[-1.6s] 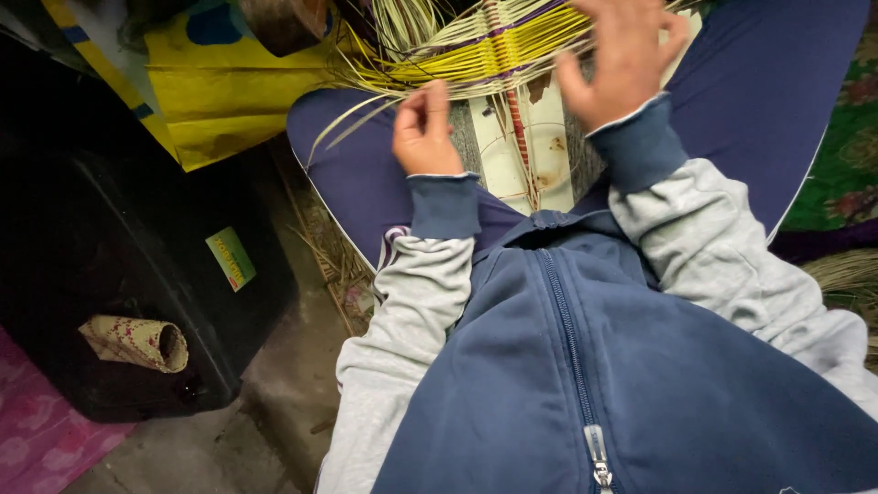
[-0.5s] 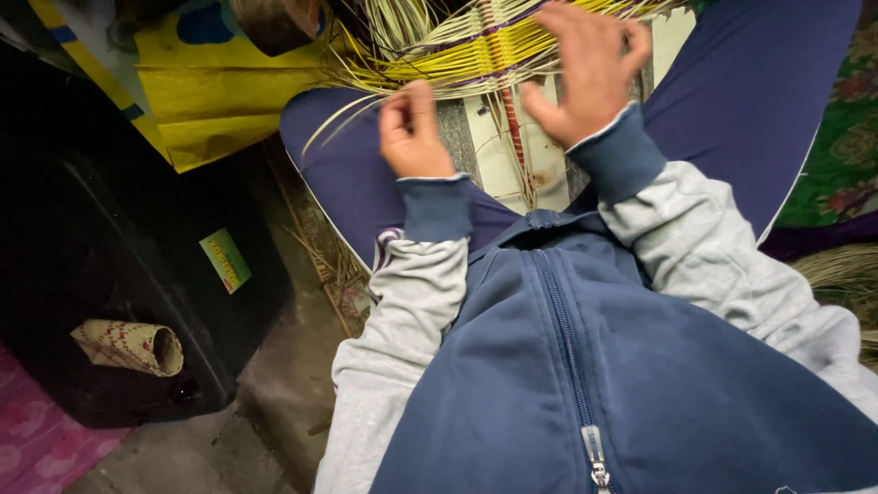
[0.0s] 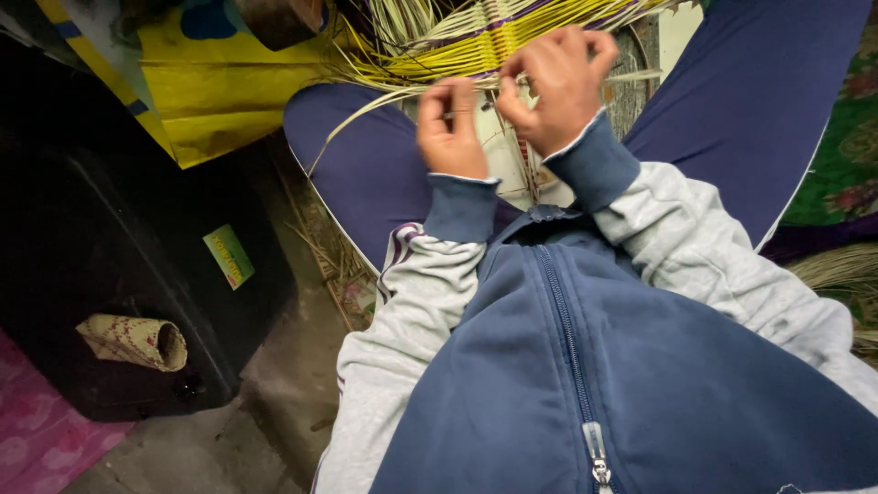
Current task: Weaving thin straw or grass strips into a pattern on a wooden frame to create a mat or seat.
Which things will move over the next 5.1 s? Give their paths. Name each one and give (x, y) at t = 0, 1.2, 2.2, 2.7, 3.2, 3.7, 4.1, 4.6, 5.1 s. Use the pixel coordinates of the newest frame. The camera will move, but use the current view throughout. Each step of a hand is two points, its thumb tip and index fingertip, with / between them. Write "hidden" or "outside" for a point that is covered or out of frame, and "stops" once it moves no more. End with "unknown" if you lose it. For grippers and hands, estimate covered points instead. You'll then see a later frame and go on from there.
pale straw weaving strip: (425, 89) (429, 86) (429, 89) (446, 84) (451, 79) stops
left hand: (468, 87)/(465, 88) (477, 87)/(472, 86) (493, 92)/(489, 83) (429, 85)/(426, 86) (411, 81)/(417, 93) (410, 82)/(414, 91) (409, 82)/(413, 91) (417, 78)/(420, 71) (487, 89)/(484, 77)
right hand: (509, 81)/(511, 74) (493, 89)/(490, 83) (503, 88)/(505, 84) (534, 76)/(532, 76) (535, 94)/(525, 63) (516, 84)/(518, 61) (515, 81)/(519, 74) (527, 69)/(518, 62) (500, 85)/(501, 81)

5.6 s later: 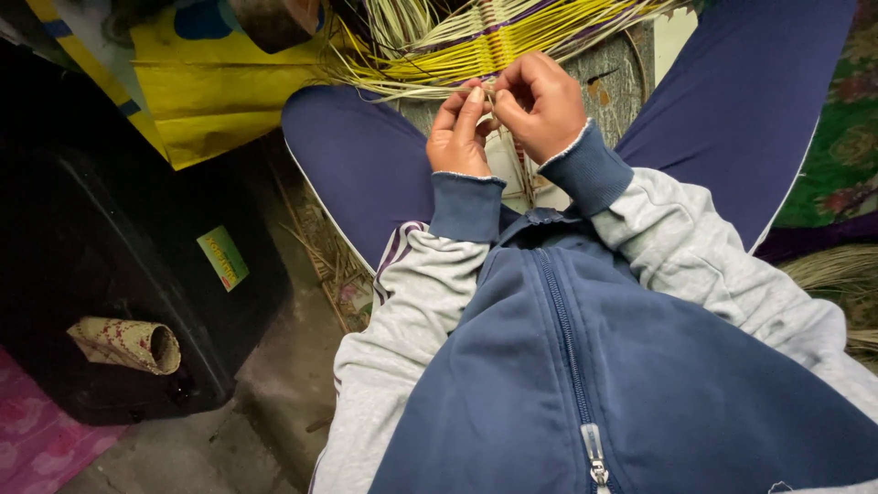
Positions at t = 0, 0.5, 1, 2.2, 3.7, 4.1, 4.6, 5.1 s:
pale straw weaving strip: (473, 88) (485, 84) (495, 81) (501, 79) (500, 81) (497, 78) (498, 80) (510, 79)
left hand: (474, 98)/(472, 86) (430, 93)/(425, 78) (501, 94)/(501, 80) (450, 84)/(447, 71) (483, 89)/(482, 79) (485, 89)/(484, 80) (441, 83)/(438, 75) (436, 86)/(433, 76)
right hand: (503, 96)/(505, 95) (557, 80)/(555, 77) (519, 88)/(520, 90) (587, 46)/outside (510, 87)/(507, 52) (506, 87)/(507, 85) (566, 58)/(572, 63) (691, 4)/outside

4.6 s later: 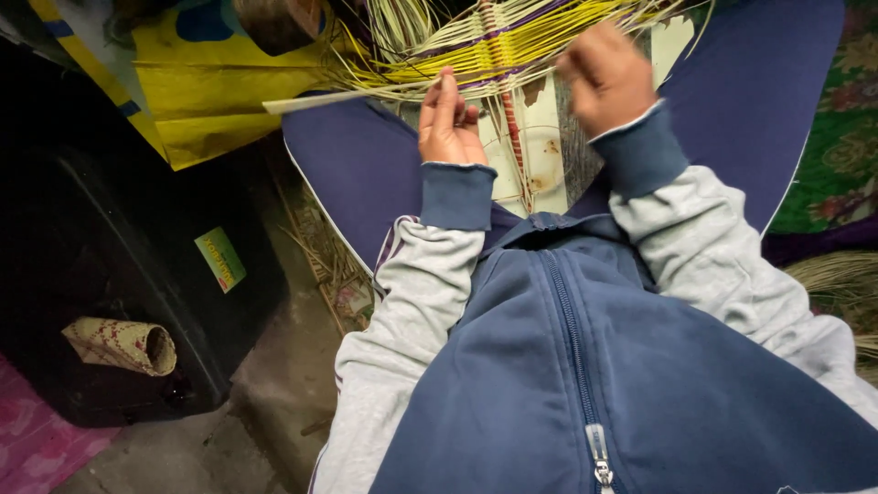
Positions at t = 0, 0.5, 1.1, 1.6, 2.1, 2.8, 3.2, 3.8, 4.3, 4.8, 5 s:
pale straw weaving strip: (501, 82) (513, 83) (512, 83) (520, 81) (523, 91) (530, 99) (528, 102) (528, 103) (524, 106) stops
left hand: (445, 86)/(442, 78) (439, 88)/(437, 79) (482, 88)/(478, 78) (483, 81)/(483, 74) (499, 100)/(497, 94) (488, 109)/(494, 108) (492, 116)/(488, 110) (491, 132)/(505, 112) (495, 128)/(508, 112) (502, 124)/(504, 108) (495, 128)/(507, 112)
right hand: (568, 62)/(574, 66) (692, 10)/outside (524, 92)/(536, 94) (547, 87)/(558, 87) (534, 106)/(543, 101) (543, 102)/(553, 99) (541, 103)/(546, 101) (544, 100)/(548, 101) (547, 99)/(548, 96) (533, 105)/(538, 103) (532, 103)/(539, 100)

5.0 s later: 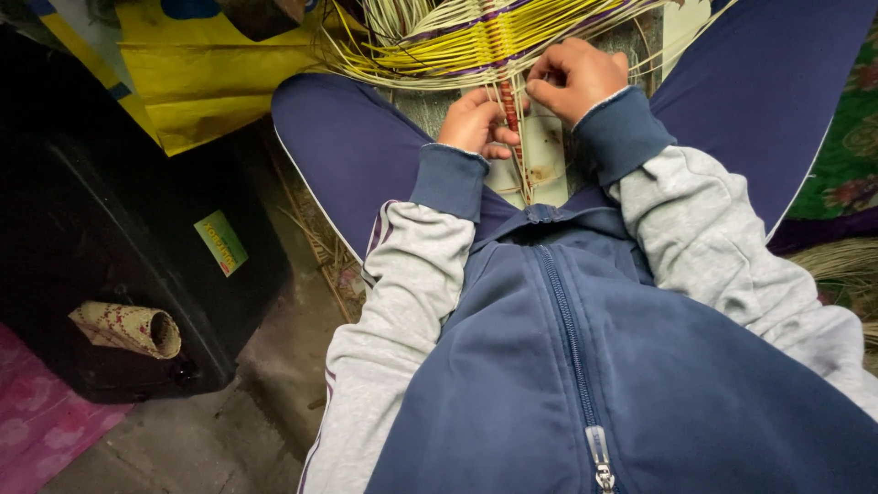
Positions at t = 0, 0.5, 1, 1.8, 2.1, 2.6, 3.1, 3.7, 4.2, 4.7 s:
pale straw weaving strip: (521, 91) (513, 93) (506, 89) (500, 99) (499, 101) (500, 105) (451, 120) (496, 108) (483, 105) (496, 205)
left hand: (495, 113)/(508, 96) (507, 95)/(506, 96) (499, 96)/(493, 103) (485, 99)/(485, 101) (478, 107)/(485, 97) (475, 121)/(473, 119) (366, 142)/(356, 103) (483, 105)/(475, 100) (467, 116)/(463, 114) (483, 210)/(474, 210)
right hand: (534, 86)/(541, 82) (526, 90)/(534, 90) (522, 86)/(534, 88) (518, 89)/(536, 91) (523, 94)/(536, 93) (532, 93)/(541, 93) (545, 66)/(554, 26) (527, 103)/(526, 99) (517, 100)/(524, 93) (541, 186)/(545, 185)

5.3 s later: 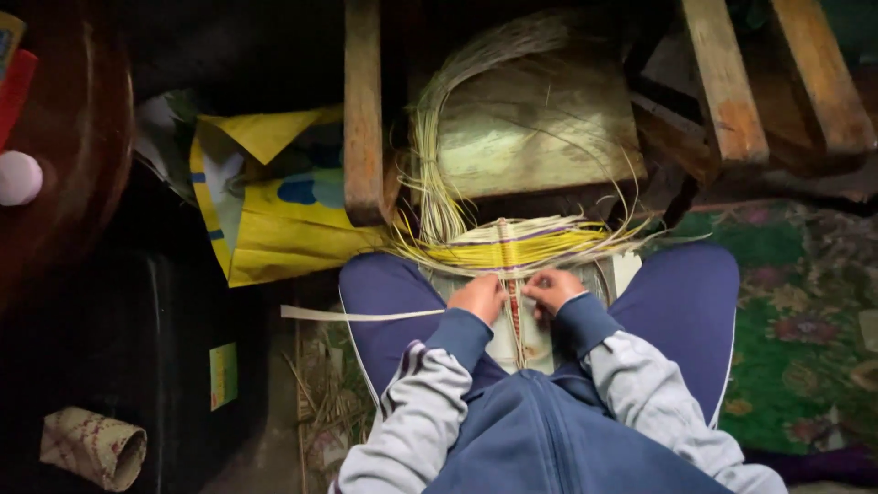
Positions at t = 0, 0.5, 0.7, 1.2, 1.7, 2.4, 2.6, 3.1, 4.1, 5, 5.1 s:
pale straw weaving strip: (505, 295) (507, 267) (499, 263) (516, 265) (512, 261) (503, 259) (510, 258) (481, 263) (510, 261) stops
left hand: (505, 295)/(496, 296) (505, 270)/(498, 270) (488, 275)/(480, 274) (505, 266)/(500, 266) (503, 260)/(499, 256) (490, 264)/(482, 258) (506, 260)/(500, 260) (443, 253)/(454, 243) (499, 264)/(495, 263) (509, 274)/(502, 262) (505, 270)/(501, 264)
right hand: (519, 293)/(524, 292) (529, 266)/(531, 264) (536, 263)/(540, 264) (532, 265)/(535, 264) (535, 262)/(536, 260) (532, 259)/(533, 259) (534, 259)/(534, 259) (540, 252)/(539, 256) (535, 264)/(539, 255) stops

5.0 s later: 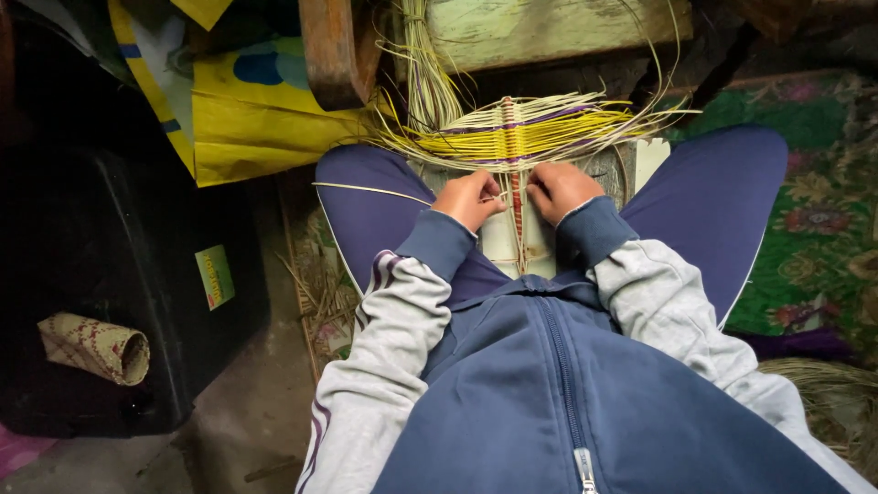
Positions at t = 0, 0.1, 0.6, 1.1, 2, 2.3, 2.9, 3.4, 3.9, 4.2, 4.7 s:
pale straw weaving strip: (508, 195) (508, 193) (510, 190) (522, 189) (525, 181) (514, 185) (499, 187) (501, 189) (501, 192) (510, 190) (514, 188)
left hand: (503, 208)/(495, 194) (499, 203)/(495, 197) (497, 186)/(487, 196) (499, 187)/(494, 204) (497, 176)/(484, 193) (478, 179)/(463, 194) (432, 181)/(419, 189) (437, 168)/(435, 172) (461, 193)/(460, 194) (499, 190)/(491, 194) (494, 194)/(490, 195)
right hand: (530, 190)/(536, 184) (531, 191)/(537, 184) (530, 192)/(538, 187) (555, 185)/(570, 188) (580, 173)/(592, 176) (558, 179)/(570, 182) (529, 185)/(540, 189) (531, 188)/(539, 188) (536, 189)/(542, 190) (532, 189)/(538, 190) (540, 187)/(552, 193)

